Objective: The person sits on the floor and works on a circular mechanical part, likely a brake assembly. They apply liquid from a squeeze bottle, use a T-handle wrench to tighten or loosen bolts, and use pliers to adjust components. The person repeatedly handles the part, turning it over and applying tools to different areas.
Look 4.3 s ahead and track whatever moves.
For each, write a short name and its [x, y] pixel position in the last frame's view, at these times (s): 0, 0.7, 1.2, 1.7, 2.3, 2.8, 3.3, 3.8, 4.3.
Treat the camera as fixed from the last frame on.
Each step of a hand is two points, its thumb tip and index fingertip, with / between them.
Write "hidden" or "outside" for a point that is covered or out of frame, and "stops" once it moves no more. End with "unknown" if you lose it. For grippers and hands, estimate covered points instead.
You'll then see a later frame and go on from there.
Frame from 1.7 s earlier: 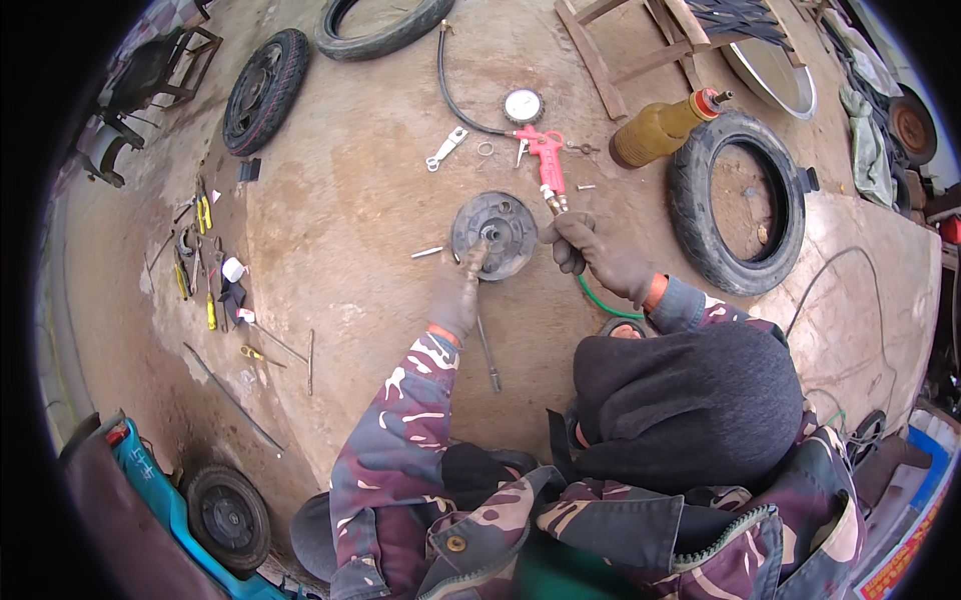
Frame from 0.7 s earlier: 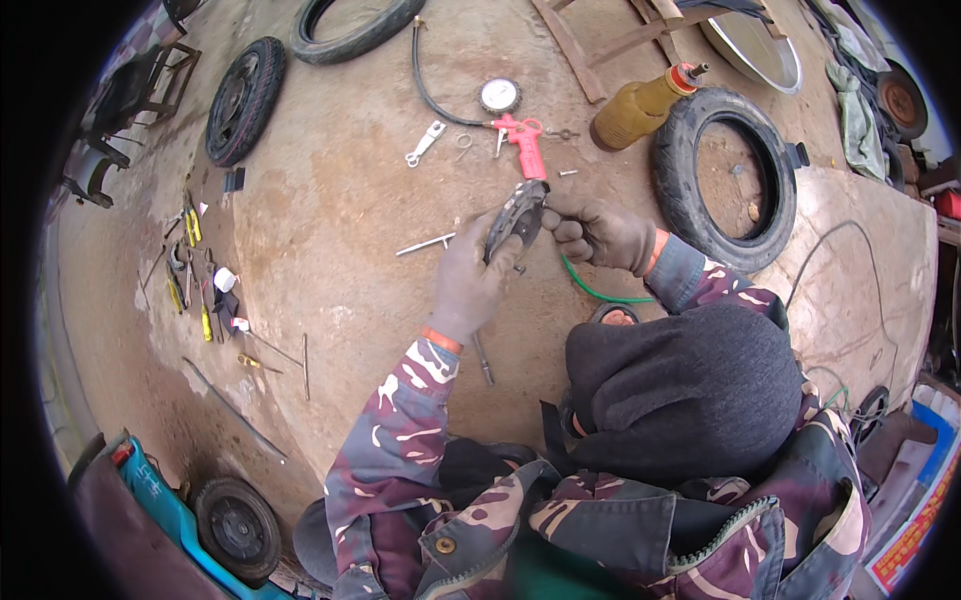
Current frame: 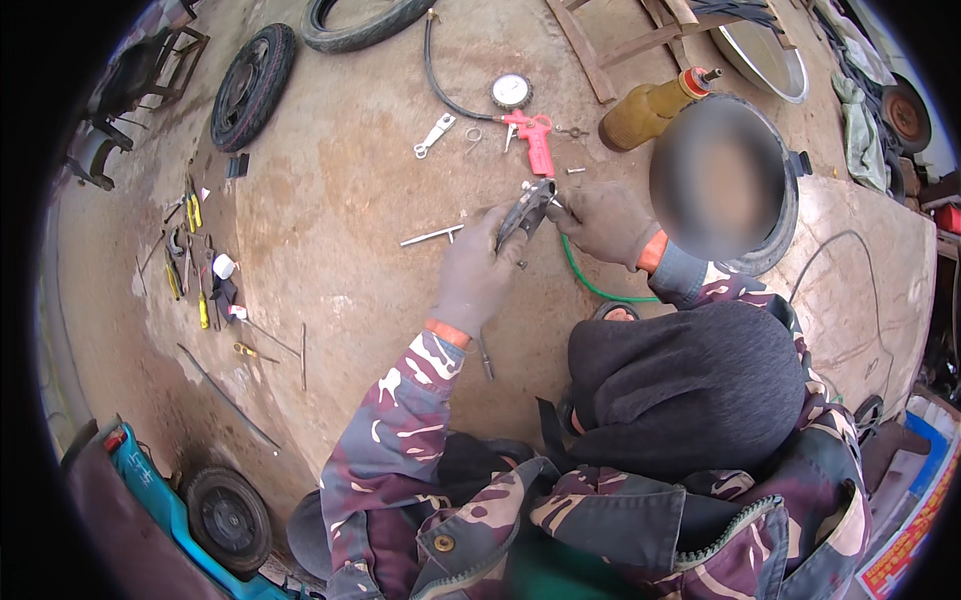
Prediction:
round grey brake backing plate: [524, 214] [522, 218] [523, 222] [517, 212] [509, 206] [502, 209] [496, 205] [521, 221] [512, 219]
left hand: [519, 235]/[508, 204] [513, 236]/[505, 208] [518, 238]/[509, 211] [510, 232]/[503, 203] [498, 222]/[487, 192] [499, 229]/[488, 205] [489, 222]/[476, 200] [519, 240]/[507, 210] [507, 230]/[491, 216]
right hand: [545, 208]/[562, 225] [560, 208]/[565, 230] [548, 219]/[560, 245] [548, 212]/[560, 227] [554, 199]/[554, 234] stops

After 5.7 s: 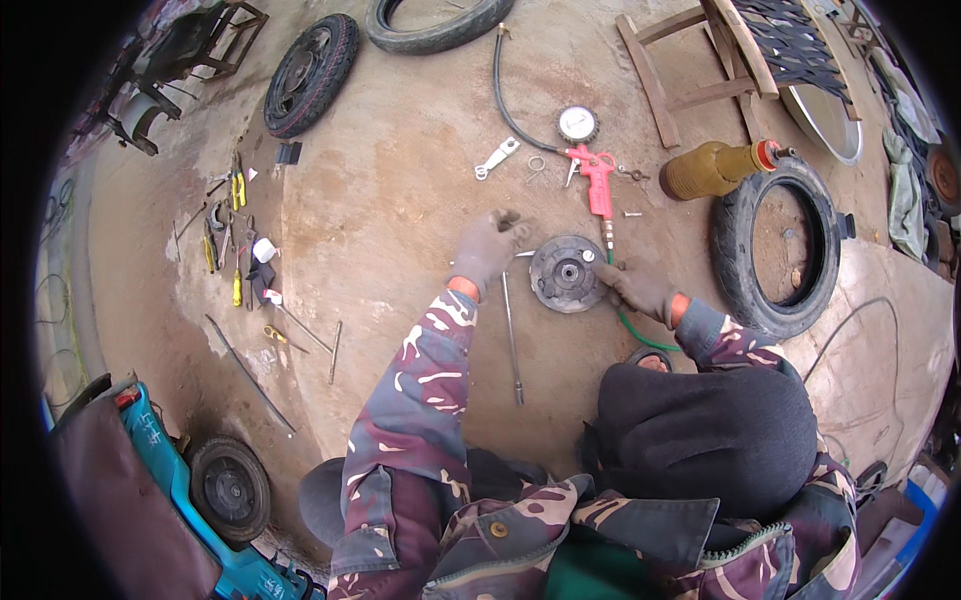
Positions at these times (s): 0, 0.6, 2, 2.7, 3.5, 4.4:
flat silver brake lever arm: [497, 157] [511, 215] [425, 210] [414, 213] [415, 217] [414, 204]
pliers with yellow and green handles: [237, 184] [237, 184] [237, 184] [253, 182] [374, 249] [335, 225]
left hand: [531, 227]/[512, 220] [493, 207]/[491, 197] [262, 194]/[254, 195] [249, 187]/[257, 183] [375, 265]/[366, 261] [352, 247]/[355, 239]
right hand: [593, 267]/[608, 297] [534, 206]/[538, 192] [420, 214]/[433, 228] [411, 216]/[423, 235] [424, 222]/[436, 224] [421, 209]/[429, 216]

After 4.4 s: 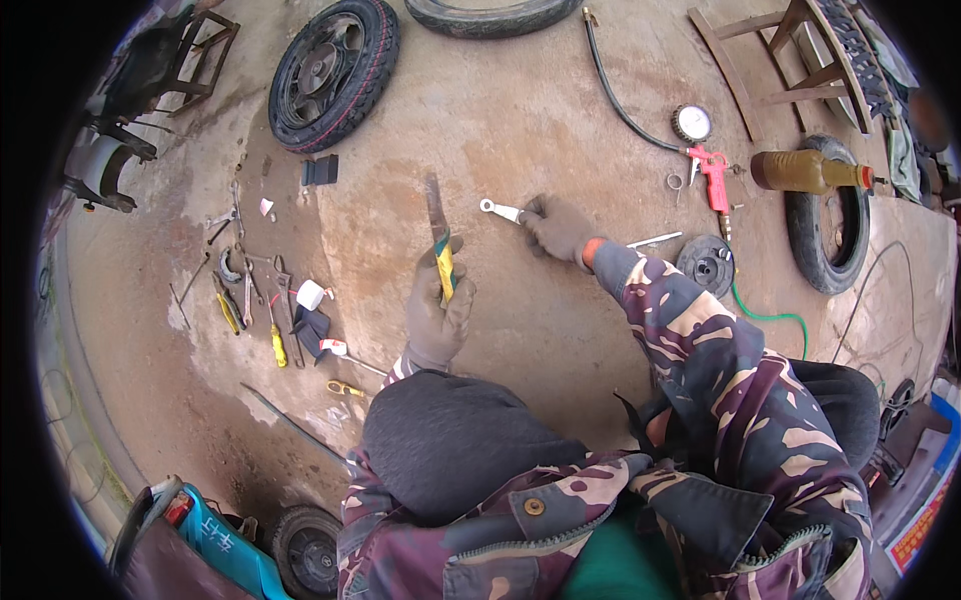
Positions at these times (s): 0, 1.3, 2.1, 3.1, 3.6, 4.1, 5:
pliers with yellow and green handles: [441, 252] [444, 245] [459, 251] [470, 257] [455, 241] [461, 252] [440, 267]
left hand: [471, 275]/[464, 264] [450, 254]/[455, 269] [461, 268]/[463, 292] [469, 276]/[462, 292] [457, 267]/[463, 280] [468, 266]/[460, 283] [459, 290]/[454, 272]
right hand: [521, 216]/[526, 222] [520, 214]/[524, 220] [519, 235]/[518, 221] [522, 235]/[522, 220] [520, 238]/[523, 224] [523, 239]/[522, 222] [520, 217]/[506, 234]

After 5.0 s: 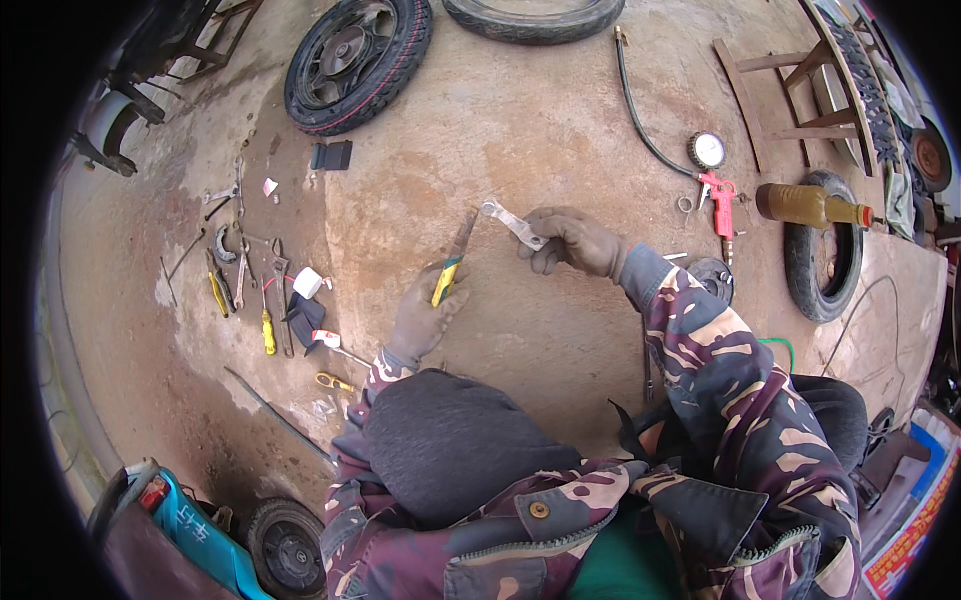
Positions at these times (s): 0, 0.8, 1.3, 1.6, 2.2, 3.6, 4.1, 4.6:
short metal brake cam shaft: hidden hidden hidden hidden hidden [726, 259] [702, 263] [716, 270]
flat silver brake lever arm: [514, 223] [531, 242] [660, 180] [599, 212] [634, 269] [627, 325] [627, 325] hidden
pliers with yellow and green handles: [452, 265] [502, 287] [532, 317] stops
left hand: [467, 290]/[461, 273] [508, 314]/[497, 309] [489, 314]/[476, 291] [521, 255]/[509, 253] [614, 256]/[613, 253] [700, 288]/[688, 267] [693, 289]/[684, 272] [683, 281]/[668, 266]
right hand: [537, 223]/[520, 239] [528, 251]/[536, 252] [663, 210]/[654, 204] [598, 213]/[573, 241] [686, 292]/[677, 292] [729, 263]/[717, 277] [702, 271]/[707, 270] [720, 276]/[716, 292]

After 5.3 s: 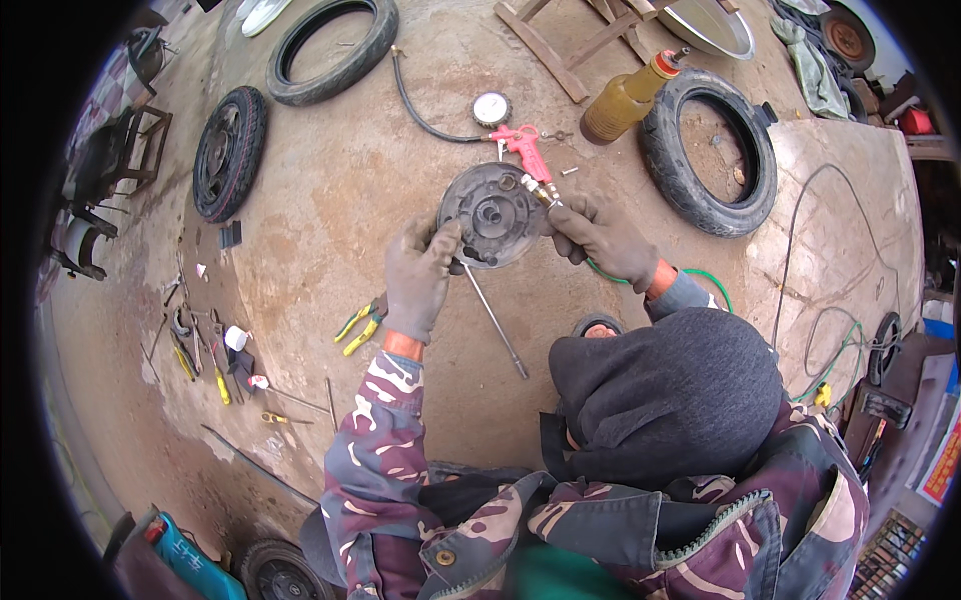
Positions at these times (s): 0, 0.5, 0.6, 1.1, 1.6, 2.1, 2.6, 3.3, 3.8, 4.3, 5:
round grey brake backing plate: [491, 214] [494, 212] [496, 213] [482, 255] [474, 267] stops
short metal brake cam shaft: [539, 192] [539, 199] [536, 203] [559, 198] [602, 180] [615, 183] [654, 196] [542, 171] [533, 173] [537, 178] [532, 184]
oil squeeze bottle with red cap: [623, 102] [623, 102] [623, 102] [623, 102] [623, 102] [623, 102] [636, 90] [420, 211] [422, 219] [434, 213] [431, 215]
left hand: [448, 229]/[452, 221] [456, 227]/[452, 212] [466, 230]/[459, 216] [455, 254]/[454, 253] [445, 268]/[429, 262] [544, 172]/[513, 128] [632, 131]/[606, 77] [388, 265]/[376, 184] [381, 273]/[375, 186] [381, 264]/[386, 179] [380, 263]/[388, 178]
right hand: [553, 213]/[545, 234] [555, 218]/[549, 242] [550, 219]/[548, 245] [575, 204]/[568, 227] [608, 195]/[594, 211] [627, 197]/[606, 213] [664, 210]/[645, 226] [558, 186]/[542, 208] [550, 194]/[531, 210] [554, 201]/[537, 218] [548, 206]/[533, 224]

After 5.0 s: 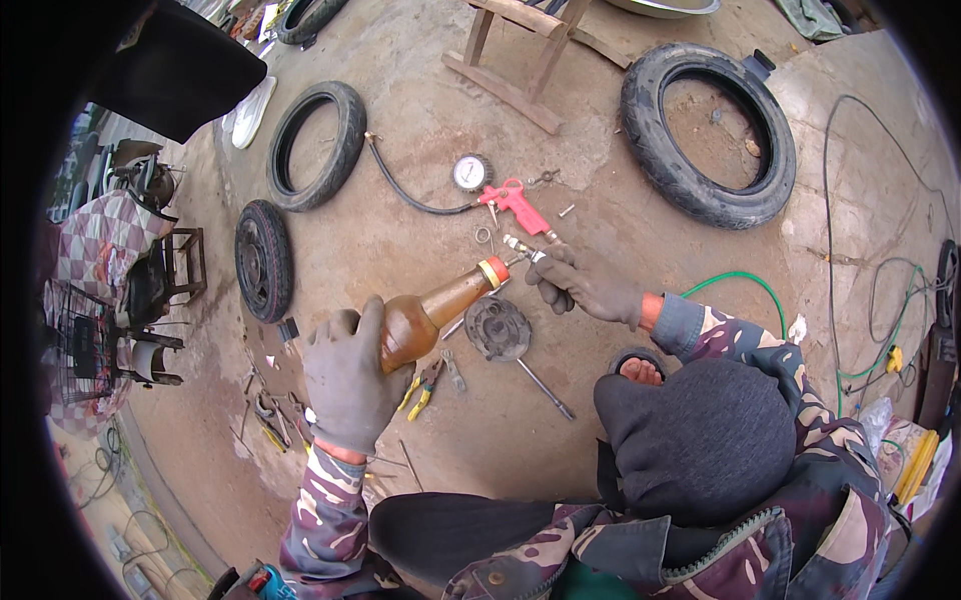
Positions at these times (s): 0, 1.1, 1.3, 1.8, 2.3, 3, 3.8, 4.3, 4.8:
round grey brake backing plate: [497, 328] [497, 328] [497, 328] [497, 328] [497, 328] [497, 327] [474, 346] [446, 371] [456, 365]
short metal brake cam shaft: [521, 247] [526, 249] [528, 248] [545, 241] [623, 248] [576, 278] [501, 315] [472, 338] [479, 338]
oil squeeze bottle with red cap: [423, 321] [426, 319] [428, 318] [450, 283] [582, 122] [595, 123] stops
left hand: [398, 364]/[379, 298] [405, 365]/[380, 301] [405, 363]/[383, 301] [465, 334]/[422, 268] [610, 157]/[566, 109] [467, 319]/[466, 303] [467, 348]/[462, 335] [454, 364]/[446, 356] [471, 365]/[460, 348]
right hand: [540, 267]/[534, 285] [545, 264]/[539, 285] [546, 262]/[540, 283] [561, 256]/[555, 278] [637, 265]/[624, 284] [588, 290]/[583, 309] [514, 325]/[521, 339] [486, 347]/[500, 359] [489, 342]/[502, 360]

